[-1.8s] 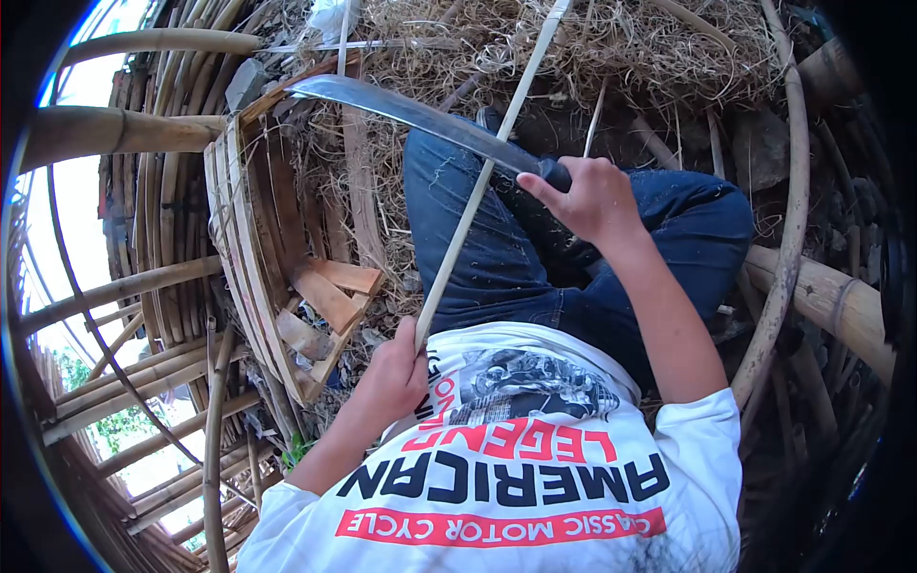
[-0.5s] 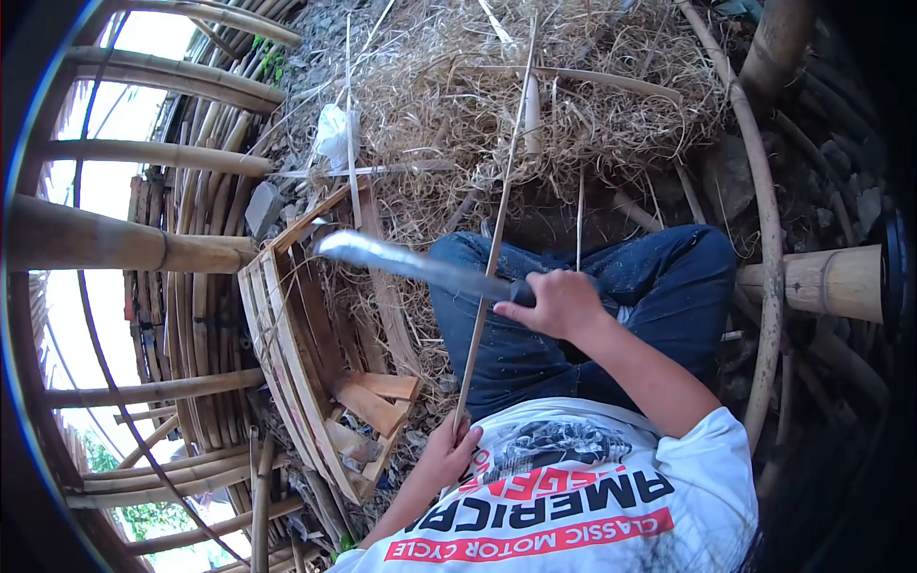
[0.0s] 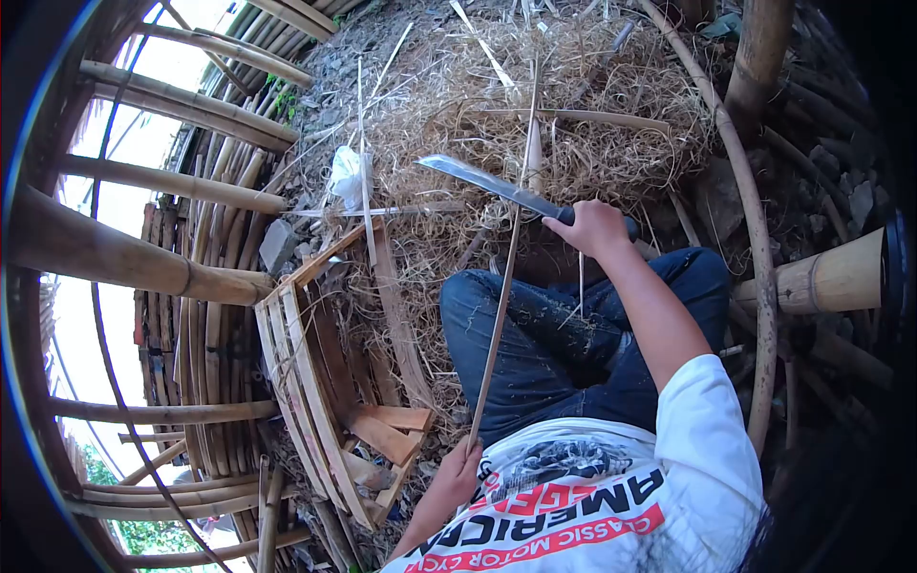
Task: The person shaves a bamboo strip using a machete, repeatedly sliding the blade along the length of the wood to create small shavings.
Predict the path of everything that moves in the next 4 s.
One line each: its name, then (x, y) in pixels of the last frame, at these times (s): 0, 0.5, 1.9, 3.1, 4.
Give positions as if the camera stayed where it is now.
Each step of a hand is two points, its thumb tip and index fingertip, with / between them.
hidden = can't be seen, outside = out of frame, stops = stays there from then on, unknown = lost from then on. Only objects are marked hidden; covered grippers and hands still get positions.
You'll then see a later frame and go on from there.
machete with black handle: (516, 193) (473, 315) (533, 334) (476, 354) (528, 200)
long thin bamboo strip: (514, 244) (511, 234) (521, 247) (517, 252) (512, 262)
left hand: (477, 447)/(479, 455) (473, 439)/(475, 455) (492, 373)/(508, 407) (523, 413)/(503, 387) (533, 445)/(517, 422)
right hand: (541, 223)/(580, 224) (525, 318)/(556, 290) (550, 389)/(561, 388) (572, 374)/(583, 362) (609, 253)/(621, 248)

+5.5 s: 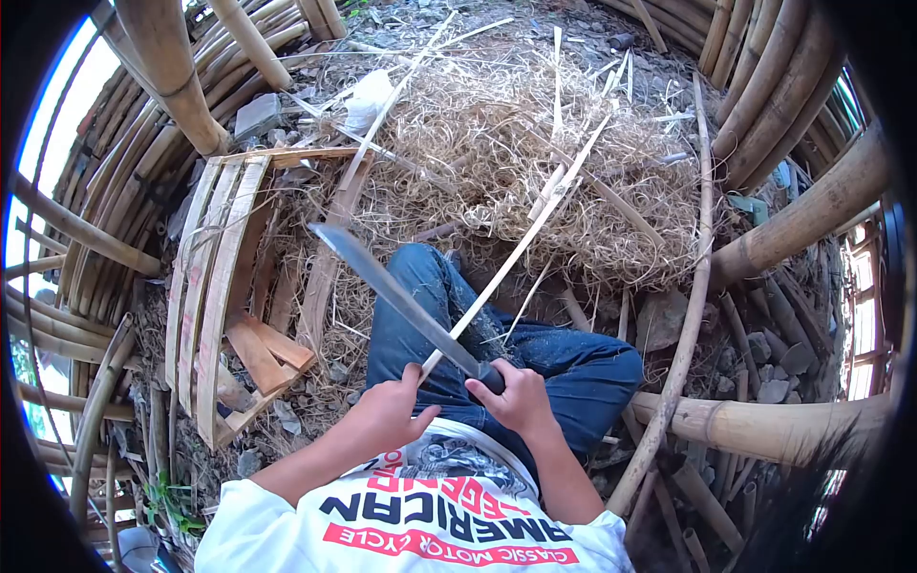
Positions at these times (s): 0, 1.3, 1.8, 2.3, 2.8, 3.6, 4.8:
machete with black handle: (408, 308) (420, 315) (437, 315) (435, 312) (432, 307) (436, 292) (433, 279)
long thin bamboo strip: (519, 251) (507, 255) (503, 255) (490, 253) (486, 244) (496, 257) (505, 244)
left hand: (431, 404)/(415, 376) (387, 394)/(390, 380) (401, 389)/(388, 379) (383, 377)/(371, 370) (385, 371)/(371, 369) (399, 385)/(383, 381) (402, 369)/(389, 367)
right hand: (467, 380)/(490, 375) (479, 371)/(511, 370) (497, 373)/(531, 373) (501, 368)/(533, 367) (479, 377)/(513, 382) (484, 351)/(520, 361) (465, 349)/(505, 353)

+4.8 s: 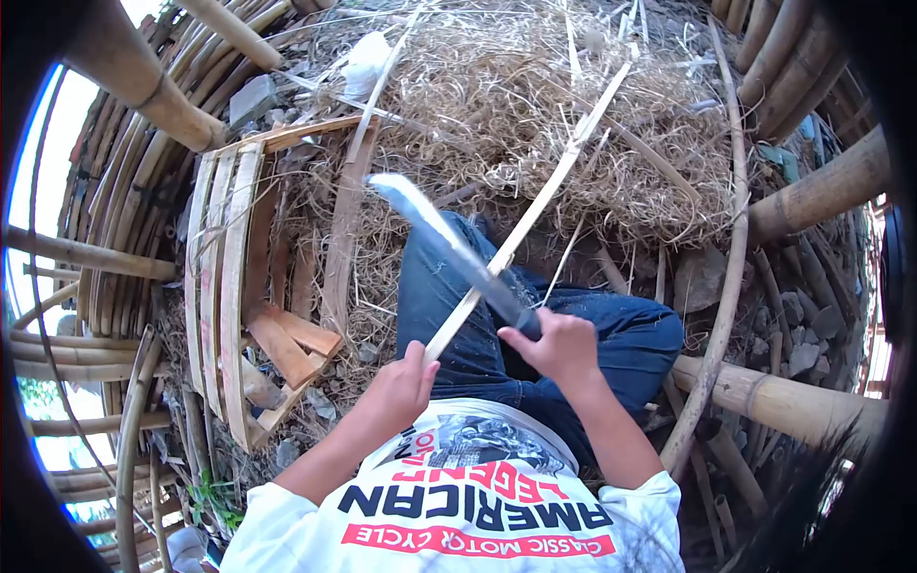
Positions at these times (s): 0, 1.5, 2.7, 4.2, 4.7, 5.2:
machete with black handle: (458, 255) (427, 299) (495, 249) (499, 220) (500, 207) (528, 209)
left hand: (434, 360)/(420, 358) (429, 346)/(426, 377) (431, 333)/(426, 362) (426, 344)/(421, 367) (429, 330)/(423, 354) (419, 336)/(415, 360)
right hand: (500, 331)/(543, 329) (505, 366)/(520, 359) (518, 345)/(529, 349) (575, 277)/(583, 276) (542, 297)/(554, 291) (588, 284)/(598, 279)

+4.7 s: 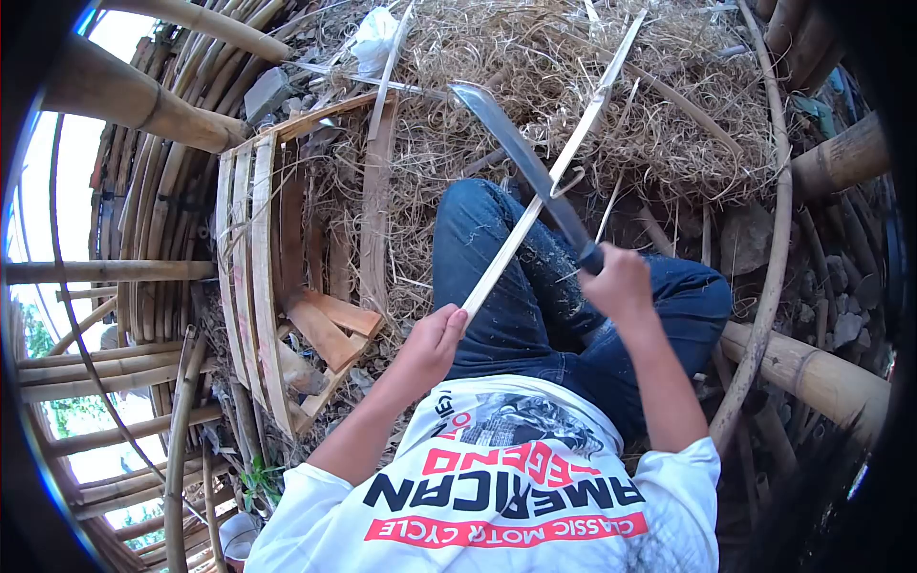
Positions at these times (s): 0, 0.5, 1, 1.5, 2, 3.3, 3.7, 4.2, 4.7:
machete with black handle: (530, 169) (560, 170) (571, 158) (572, 172) (502, 252) (561, 241) (558, 254) (568, 253) (567, 255)
long thin bamboo strip: (559, 169) (553, 169) (573, 179) (561, 179) (564, 177) (574, 198) (665, 233) outside (640, 124)
left hand: (462, 307)/(458, 333) (452, 315)/(450, 339) (458, 338)/(454, 363) (437, 358)/(433, 373) (438, 344)/(435, 368) (494, 424)/(503, 385) (576, 414)/(568, 378) (552, 383)/(522, 312) (561, 272)/(548, 273)
right hand: (583, 264)/(595, 257) (631, 248)/(641, 241) (636, 218)/(644, 214) (636, 232)/(644, 224) (575, 296)/(581, 277) (606, 313)/(616, 295) stops

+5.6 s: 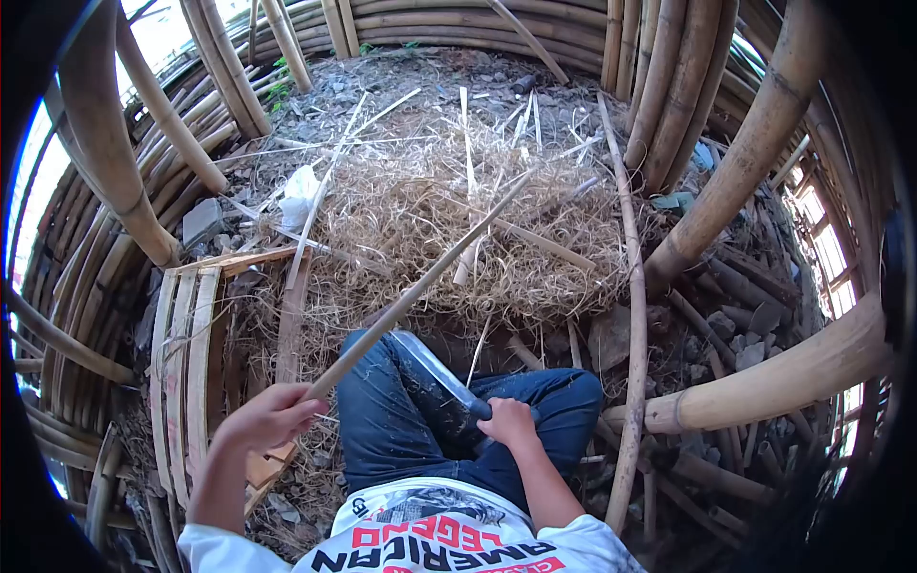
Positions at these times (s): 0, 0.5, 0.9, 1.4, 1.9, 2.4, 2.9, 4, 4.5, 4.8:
machete with black handle: (444, 375) (442, 382) (507, 382) (531, 385) (463, 367) (427, 381) (423, 378) (429, 333) (483, 271) (463, 309)
long thin bamboo strip: (415, 294) (464, 266) (467, 245) (367, 160) (464, 305) (467, 316) (460, 323) (458, 335) stops
left hand: (319, 405)/(321, 411) (405, 371)/(401, 376) (442, 336)/(431, 330) (402, 309)/(393, 317) (450, 424)/(430, 421) (435, 454)/(416, 439) (431, 459)/(414, 442) (424, 475)/(412, 457) (417, 486)/(405, 465) (423, 481)/(412, 461)
right hand: (482, 418)/(492, 407) (479, 434)/(489, 419) (519, 446)/(529, 441) (532, 448)/(543, 446) (489, 451)/(508, 449) (476, 441)/(498, 435) (474, 431)/(500, 425) (476, 375)/(506, 377) (511, 306)/(532, 324) (481, 363)/(495, 382)

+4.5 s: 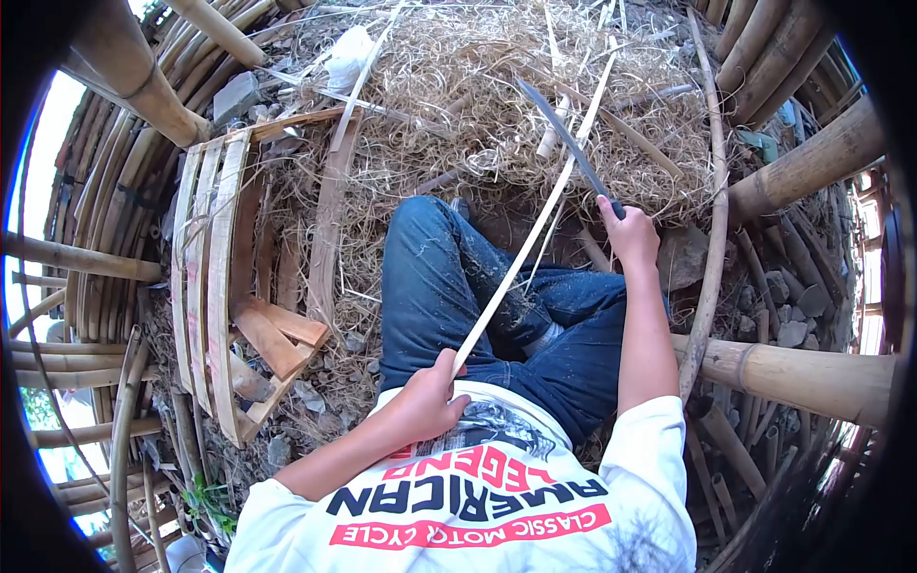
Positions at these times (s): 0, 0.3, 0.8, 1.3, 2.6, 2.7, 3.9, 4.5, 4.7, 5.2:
machete with black handle: (573, 148) (547, 186) (407, 310) (426, 283) (467, 233) (464, 233) (523, 153) (542, 127) (548, 123) (571, 113)
long thin bamboo strip: (545, 215) (537, 212) (548, 204) (544, 206) (540, 214) (541, 213) (539, 214) (547, 197) (551, 192) (554, 177)
left hand: (469, 396)/(459, 368) (477, 389)/(467, 364) (485, 386)/(481, 353) (487, 384)/(477, 357) (477, 387)/(473, 366) (478, 386)/(473, 365) (474, 391)/(470, 370) (474, 391)/(469, 368) (471, 391)/(467, 368) (451, 400)/(449, 375)
right hand: (601, 194)/(617, 220) (562, 254)/(569, 278) (481, 368)/(518, 361) (496, 345)/(531, 348) (524, 296)/(559, 304) (525, 293)/(560, 301) (561, 201)/(585, 219) (574, 168)/(599, 188) (577, 162)/(603, 183) (587, 142)/(609, 167)

